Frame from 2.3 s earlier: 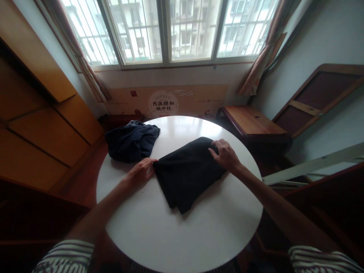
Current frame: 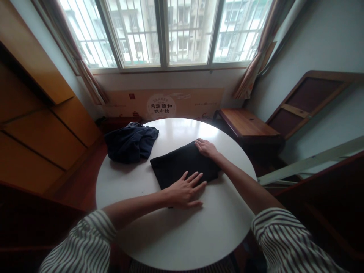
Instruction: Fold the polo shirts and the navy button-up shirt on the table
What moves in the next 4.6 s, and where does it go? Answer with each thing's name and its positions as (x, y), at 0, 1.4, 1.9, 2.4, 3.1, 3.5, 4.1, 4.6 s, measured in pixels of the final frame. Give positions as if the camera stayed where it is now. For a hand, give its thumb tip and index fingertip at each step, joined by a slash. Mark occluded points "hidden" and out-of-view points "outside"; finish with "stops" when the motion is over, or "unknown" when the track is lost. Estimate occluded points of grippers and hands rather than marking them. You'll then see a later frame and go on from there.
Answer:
black polo shirt: (185, 166) (187, 169) (186, 173) (193, 150) (193, 172) (194, 164) stops
left hand: (204, 208)/(208, 184) (185, 151)/(182, 145) (177, 148)/(177, 141) (173, 134)/(169, 118) (179, 186)/(178, 161) (176, 157)/(175, 159) (179, 148)/(175, 148) (182, 151)/(183, 143)
right hand: (195, 144)/(194, 141) (200, 174)/(200, 177) (208, 170)/(205, 166) (221, 139)/(219, 133) (206, 181)/(206, 154) (210, 163)/(208, 160) (208, 156)/(208, 154) (204, 153)/(205, 151)

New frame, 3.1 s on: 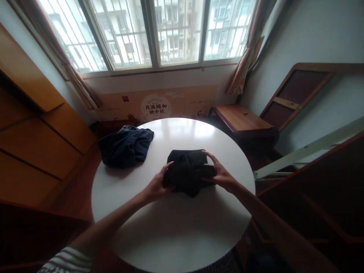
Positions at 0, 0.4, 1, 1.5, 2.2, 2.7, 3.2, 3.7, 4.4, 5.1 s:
black polo shirt: (189, 171) (190, 163) (189, 163) (189, 165) (188, 166) (185, 164) (176, 163) (184, 171) (188, 176) (188, 177)
left hand: (176, 187)/(174, 162) (172, 158)/(171, 159) (174, 149)/(170, 148) (178, 151)/(178, 143) (184, 155)/(184, 152) (171, 178)/(179, 171) (176, 161)/(178, 151) (161, 146)/(175, 157) (166, 154)/(164, 147) (188, 151)/(187, 154)
right hand: (202, 180)/(201, 152) (206, 161)/(204, 158) (204, 154)/(203, 152) (200, 151)/(201, 149) (193, 158)/(190, 153) (198, 180)/(195, 162) (183, 168)/(179, 166) (190, 156)/(190, 159) (201, 177)/(205, 161) (192, 214)/(184, 187)

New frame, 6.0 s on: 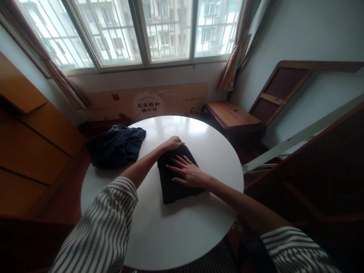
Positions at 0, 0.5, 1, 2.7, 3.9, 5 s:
black polo shirt: (180, 174) (180, 174) (181, 175) (181, 172) (212, 142) (211, 143)
left hand: (185, 144)/(182, 147) (174, 148)/(175, 149) (173, 152)/(176, 148) (170, 168)/(165, 155) (213, 168)/(209, 155) (150, 150)/(151, 144)
right hand: (173, 180)/(167, 167) (175, 201)/(165, 183) (186, 151)/(183, 151) unknown

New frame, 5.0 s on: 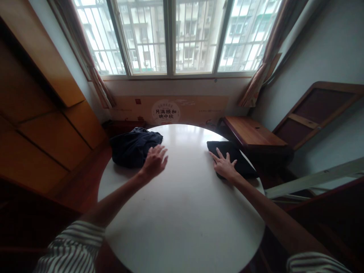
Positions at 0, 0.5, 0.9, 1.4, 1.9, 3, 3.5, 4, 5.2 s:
navy button-up shirt: (133, 150) (139, 146) (174, 158) (180, 182) (175, 173) (178, 171) (179, 163) (174, 139) (173, 162)
left hand: (167, 156)/(168, 150) (130, 136)/(130, 133) (157, 139)/(161, 131) (167, 175)/(168, 175) (155, 144)/(157, 146) (172, 151)/(171, 148) (138, 127)/(138, 128) (131, 103)/(131, 107) (155, 193)/(156, 186)
right hand: (214, 161)/(210, 152) (209, 160)/(206, 151) (184, 171)/(184, 146) (195, 173)/(186, 165) (202, 170)/(193, 162) (198, 165)/(196, 167) (228, 156)/(227, 161) (215, 97)/(215, 102) (215, 185)/(201, 180)

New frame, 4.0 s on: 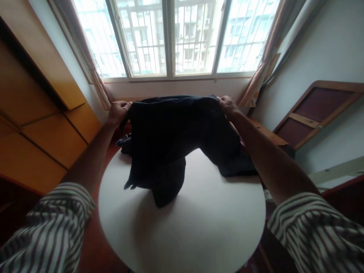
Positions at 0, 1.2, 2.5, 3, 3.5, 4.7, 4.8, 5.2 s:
navy button-up shirt: (173, 140) (173, 164) (175, 187) (174, 188) (175, 189) (174, 189) (174, 190) (174, 187)
left hand: (131, 106)/(132, 110) (155, 194)/(156, 188) (189, 180)/(188, 167) unknown
right hand: (213, 99)/(214, 104) (214, 185)/(200, 180) (201, 145)/(203, 142) (207, 134)/(206, 130) (220, 141)/(223, 136) (200, 190)/(196, 181) (186, 195)/(182, 186) (152, 235)/(142, 212)

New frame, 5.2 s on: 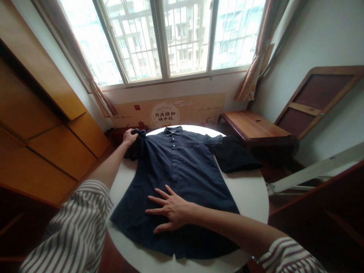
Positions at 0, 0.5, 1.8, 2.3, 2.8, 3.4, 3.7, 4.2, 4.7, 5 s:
left hand: (138, 135)/(135, 131) (133, 133)/(131, 132) (177, 163)/(176, 155) (177, 163)/(176, 156) unknown
right hand: (157, 234)/(146, 213) (154, 270)/(144, 241) (153, 269)/(152, 263) (205, 136)/(206, 139) (211, 134)/(212, 132) (199, 140)/(200, 140) (194, 137)/(194, 133) (196, 132)/(198, 131) (186, 149)/(190, 143) (184, 161)/(189, 151)

